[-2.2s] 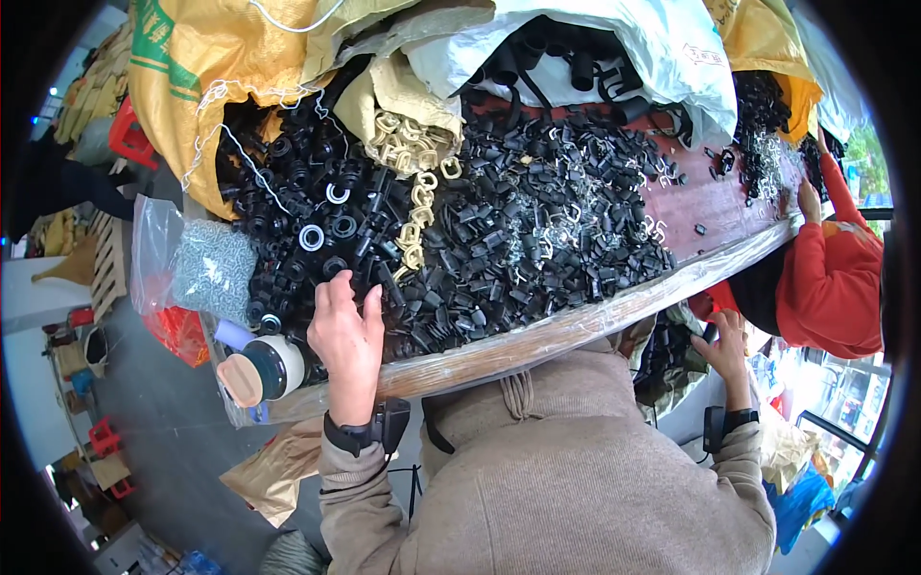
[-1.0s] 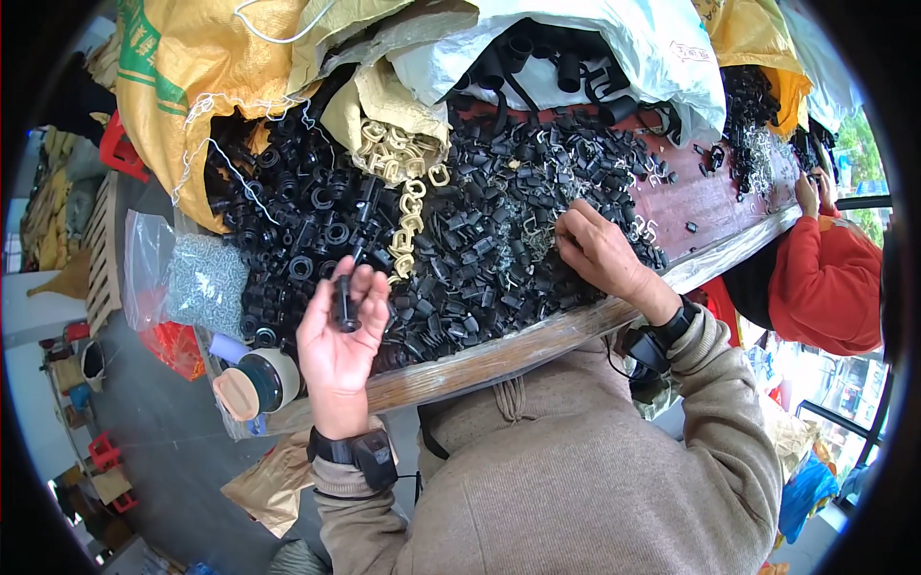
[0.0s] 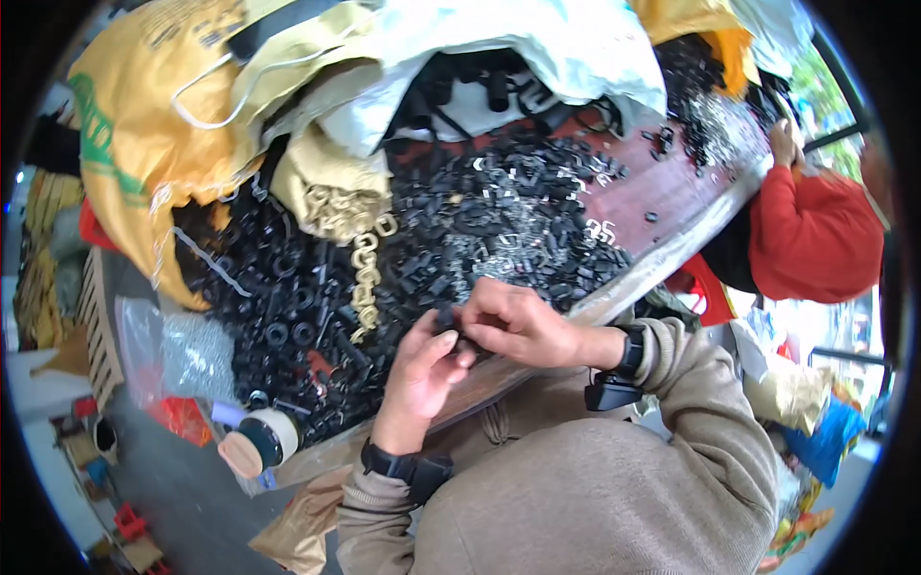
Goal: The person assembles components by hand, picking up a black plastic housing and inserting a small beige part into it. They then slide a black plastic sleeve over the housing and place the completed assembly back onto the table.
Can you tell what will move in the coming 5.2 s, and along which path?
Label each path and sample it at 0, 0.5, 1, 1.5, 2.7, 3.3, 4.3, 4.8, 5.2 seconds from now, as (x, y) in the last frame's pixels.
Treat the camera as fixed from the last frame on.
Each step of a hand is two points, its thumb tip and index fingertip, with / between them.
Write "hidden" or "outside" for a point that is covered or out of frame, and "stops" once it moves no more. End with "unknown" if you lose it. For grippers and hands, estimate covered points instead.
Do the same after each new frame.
black plastic housing: (449, 325) (439, 333) (458, 325) (465, 337) (472, 328) (459, 316) (461, 313) (470, 325) (434, 342)
small metal clip: hidden hidden hidden hidden hidden (518, 260) (481, 318) (441, 333) (412, 343)
left hand: (450, 334)/(459, 309) (447, 325)/(454, 334) (442, 325)/(470, 313) (454, 340)/(476, 326) (454, 336)/(478, 323) (443, 326)/(462, 314) (447, 331)/(458, 311) (461, 341)/(467, 318) (427, 363)/(433, 341)
right hand: (472, 332)/(473, 320) (473, 336)/(466, 327) (482, 334)/(480, 327) (484, 347)/(477, 340) (518, 270)/(517, 257) (521, 247)/(516, 250) (491, 312)/(497, 307) (493, 332)/(489, 330) (458, 354)/(458, 338)

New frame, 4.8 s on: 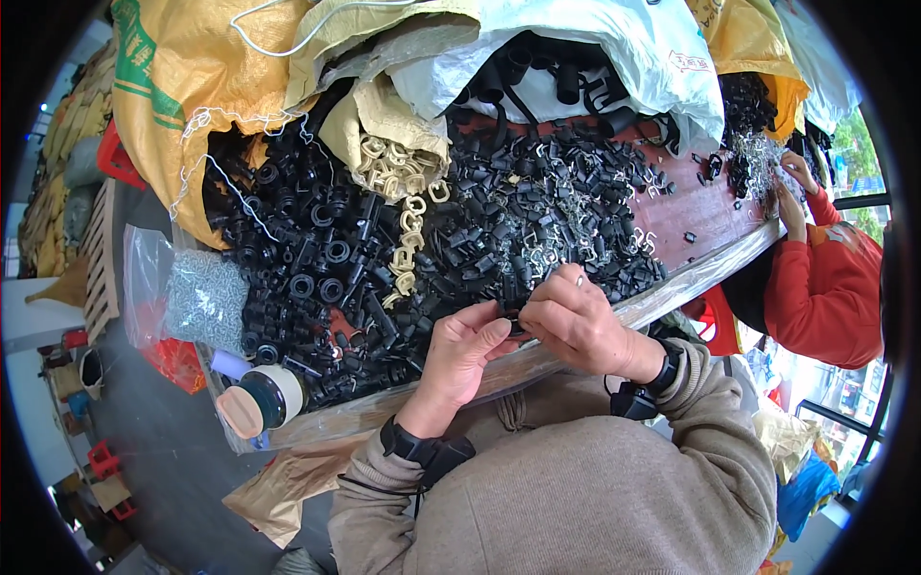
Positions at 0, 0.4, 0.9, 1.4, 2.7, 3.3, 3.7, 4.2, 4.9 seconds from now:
black plastic housing: (512, 309) (472, 322) (403, 319) (453, 300) (489, 313) (498, 312) stops
small beige plastic ring: hidden hidden (418, 278) (479, 296) (494, 324) (495, 311) (503, 304) (499, 312) (502, 313)
small metal clip: (482, 313) (449, 319) (410, 326) (458, 308) hidden hidden hidden hidden hidden
left hand: (501, 325)/(508, 302) (461, 342)/(469, 320) (400, 337)/(406, 318) (445, 321)/(459, 299) (474, 327)/(484, 309) (478, 319)/(491, 311) stops
right hand: (534, 320)/(533, 317) (495, 337)/(499, 321) (434, 283)/(429, 272) (492, 287)/(488, 294) (497, 317)/(502, 312) (501, 300)/(510, 302) (499, 292)/(511, 294) (504, 304)/(513, 305) (510, 301)/(513, 303)

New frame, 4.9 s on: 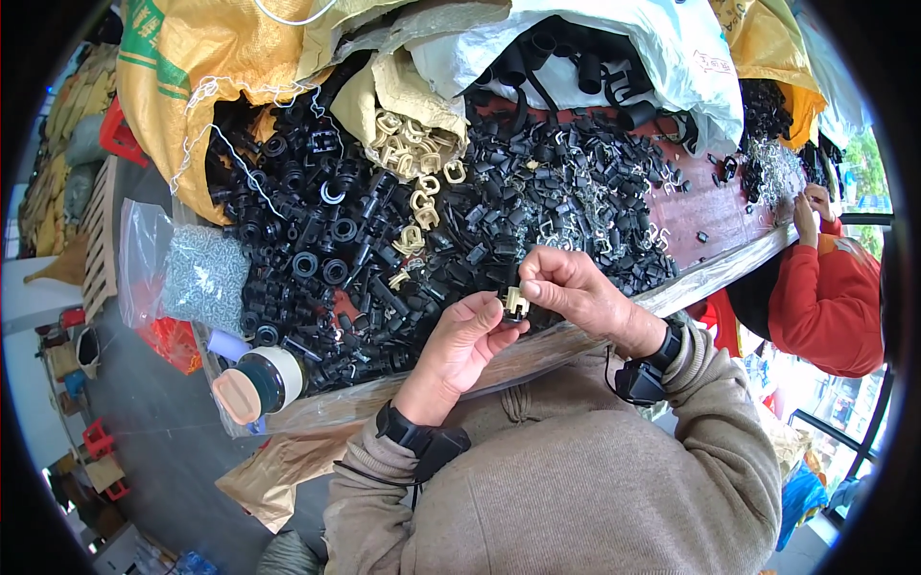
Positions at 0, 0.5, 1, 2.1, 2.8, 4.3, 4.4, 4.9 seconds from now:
black plastic housing: (514, 298) (511, 298) (504, 287) (528, 295) (533, 291) (528, 292) (526, 283) (487, 281)
small beige plastic ring: (515, 302) (507, 313) (506, 301) (532, 291) (536, 289) (532, 287) (539, 296) (537, 274)
left hand: (493, 303)/(509, 299) (501, 310)/(513, 304) (499, 304)/(512, 293) (519, 292)/(523, 280) (530, 296)/(536, 285) (512, 283)/(523, 276) (517, 290)/(525, 282) (467, 292)/(482, 274)
right hand: (526, 289)/(527, 292) (535, 287)/(543, 287) (574, 212)/(570, 201) (542, 294)/(548, 284) (544, 293)/(554, 283) (534, 291)/(547, 280) (547, 298)/(560, 288) (529, 290)/(525, 266)

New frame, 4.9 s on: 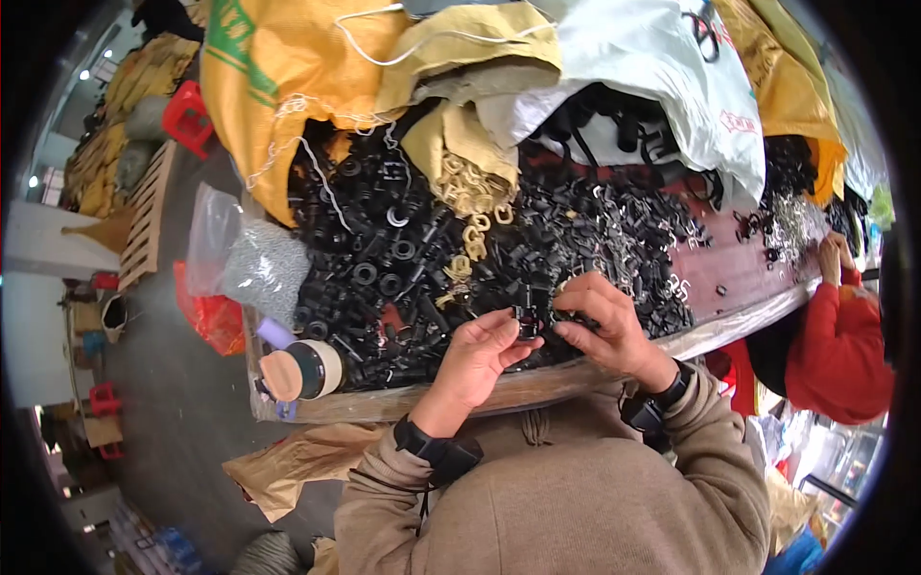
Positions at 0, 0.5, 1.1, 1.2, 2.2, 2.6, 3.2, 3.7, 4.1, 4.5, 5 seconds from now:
black plastic housing: (527, 316) (540, 333) (540, 330) (541, 330) (533, 330) (533, 327) (541, 333) (549, 347) (541, 336) (535, 329) (502, 335)
small beige plastic ring: (571, 316) (572, 296) stops
left hand: (509, 323)/(523, 310) (524, 339)/(538, 326) (529, 343)/(533, 326) (530, 343)/(534, 327) (516, 338)/(529, 320) (517, 344)/(529, 319) (530, 351)/(534, 323) (537, 361)/(541, 332) (531, 354)/(535, 327) (522, 352)/(527, 325) (528, 339)/(529, 320)
right hand: (562, 327)/(561, 305) (559, 351)/(552, 339) (552, 349)/(553, 338) (552, 349)/(554, 338) (571, 329)/(574, 335) (563, 336)/(567, 341) (556, 340)/(550, 330) (556, 344)/(553, 337) (558, 341)/(557, 341) (557, 328)/(556, 335) (561, 313)/(561, 322)

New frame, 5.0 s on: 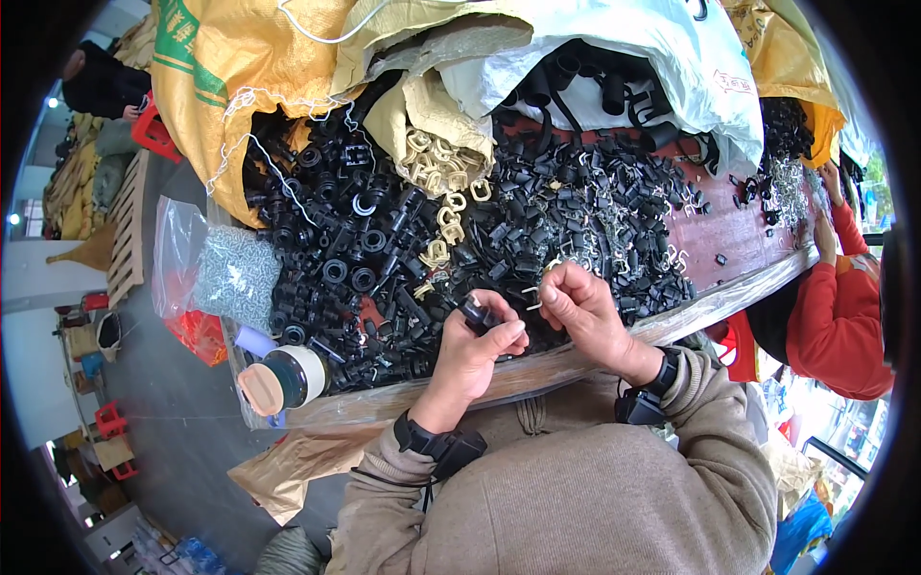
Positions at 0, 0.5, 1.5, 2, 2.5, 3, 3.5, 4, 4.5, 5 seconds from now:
black plastic housing: (481, 319) (493, 319) (506, 323) (501, 311) (504, 331) (492, 320) (487, 315) (489, 315) (499, 323) (497, 319)
left hand: (510, 322)/(510, 300) (528, 315)/(526, 314) (536, 329)/(532, 325) (532, 307)/(534, 304) (532, 340)/(527, 334) (529, 330)/(528, 324) (521, 314)/(524, 311) (525, 315)/(525, 318) stops
right hand: (544, 290)/(545, 299) (540, 303)/(541, 309) (544, 319)/(549, 318) (542, 305)/(549, 302) (548, 328)/(550, 321) (543, 325)/(549, 322) (537, 312)/(543, 313) (542, 316)/(548, 316) (538, 318)/(545, 322) (540, 315)/(553, 317)

